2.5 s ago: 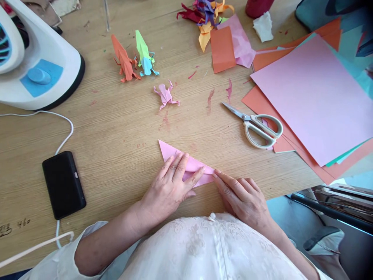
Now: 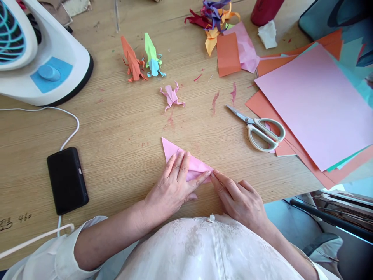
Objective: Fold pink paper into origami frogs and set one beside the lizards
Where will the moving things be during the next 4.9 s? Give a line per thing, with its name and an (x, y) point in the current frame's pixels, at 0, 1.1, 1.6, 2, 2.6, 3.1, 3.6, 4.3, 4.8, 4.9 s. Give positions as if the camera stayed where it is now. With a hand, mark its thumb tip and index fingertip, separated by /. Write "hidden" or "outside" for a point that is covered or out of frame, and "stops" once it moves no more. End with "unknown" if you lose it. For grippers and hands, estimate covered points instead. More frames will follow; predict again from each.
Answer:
pink paper folded into a triangle: (186, 163) (186, 164) (183, 163) (182, 163) (182, 163) (181, 163) (180, 163) (180, 167) (183, 172) (184, 172)
left hand: (195, 198)/(214, 168) (196, 196)/(207, 168) (197, 196)/(204, 165) stops
right hand: (226, 190)/(213, 175) (219, 184)/(208, 171) (208, 183)/(203, 169) (207, 181)/(199, 169) (208, 180)/(200, 166) (208, 180)/(200, 166) (208, 181)/(200, 166) (208, 180)/(200, 167) (207, 181)/(199, 171) (208, 181)/(201, 171)

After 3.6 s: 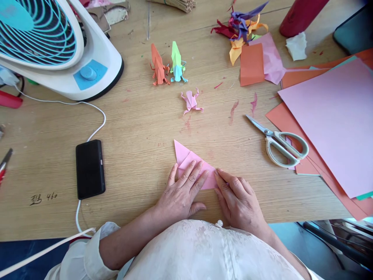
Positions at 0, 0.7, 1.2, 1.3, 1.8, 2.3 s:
pink paper folded into a triangle: (193, 166) (193, 171) (196, 176) (196, 177) (200, 183) (207, 191)
left hand: (207, 205)/(207, 172) (189, 195)/(183, 165) (190, 169)/(191, 157) (195, 168)/(195, 155) (196, 174)/(190, 171) (195, 172)/(191, 177)
right hand: (219, 189)/(213, 173) (219, 188)/(213, 173) (218, 189)/(211, 178) (220, 189)/(213, 178) (221, 184)/(222, 170) (227, 189)/(231, 199)

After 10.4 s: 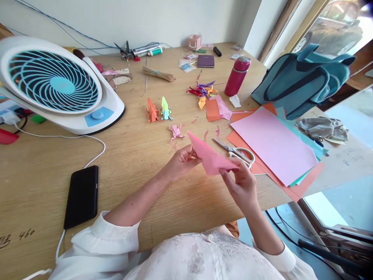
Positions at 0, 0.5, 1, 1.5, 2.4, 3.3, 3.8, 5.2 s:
pink paper folded into a triangle: (210, 157) (206, 178) (212, 177) (209, 178) (206, 187) (207, 179) stops
left hand: (205, 159)/(200, 158) (204, 168)/(199, 169) (207, 171)/(204, 168) (198, 170)/(205, 169) (198, 194)/(207, 189) (200, 189)/(204, 189) (203, 176)/(198, 179) (203, 185)/(198, 184)
right hand: (222, 169)/(224, 161) (224, 169)/(224, 157) (216, 174)/(218, 160) (217, 171)/(219, 159) (219, 198)/(210, 186) (220, 194)/(217, 193) (219, 187)/(220, 193) (218, 185)/(221, 194)

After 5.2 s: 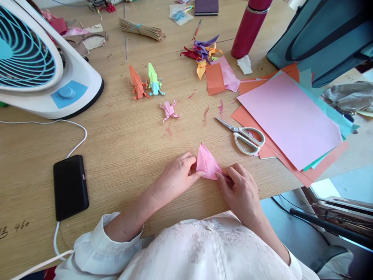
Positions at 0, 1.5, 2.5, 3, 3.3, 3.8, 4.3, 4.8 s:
pink paper folded into a triangle: (206, 164) (212, 176) (211, 165) (214, 159) (223, 165) (209, 172) (206, 167) (204, 169)
left hand: (202, 174)/(197, 173) (204, 179)/(202, 174) (191, 164)/(196, 152) (191, 166)/(192, 172) (205, 179)/(208, 177) (199, 182)/(211, 181) (201, 176)/(202, 177) (200, 179)/(205, 169)
right hand: (219, 174)/(223, 182) (211, 174)/(210, 173) (224, 173)/(221, 178) (235, 170)/(241, 156) (219, 182)/(212, 170) (220, 184)/(214, 183) (215, 180)/(211, 179) (210, 179)/(211, 182)

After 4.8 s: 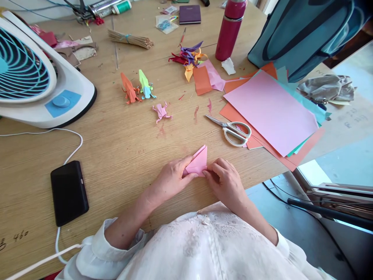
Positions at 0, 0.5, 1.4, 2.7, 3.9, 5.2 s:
pink paper folded into a triangle: (198, 163) (198, 161) (201, 160) (193, 168) (189, 176) (191, 177)
left hand: (195, 173)/(199, 163) (193, 165)/(198, 153) (198, 167)/(194, 166) (197, 157)/(188, 162) (196, 157)/(198, 156) (195, 155)/(191, 161)
right hand: (204, 171)/(205, 174) (203, 170)/(204, 173) (212, 176)/(209, 177) (201, 169)/(205, 169) (198, 169)/(197, 174) (198, 167)/(200, 174)

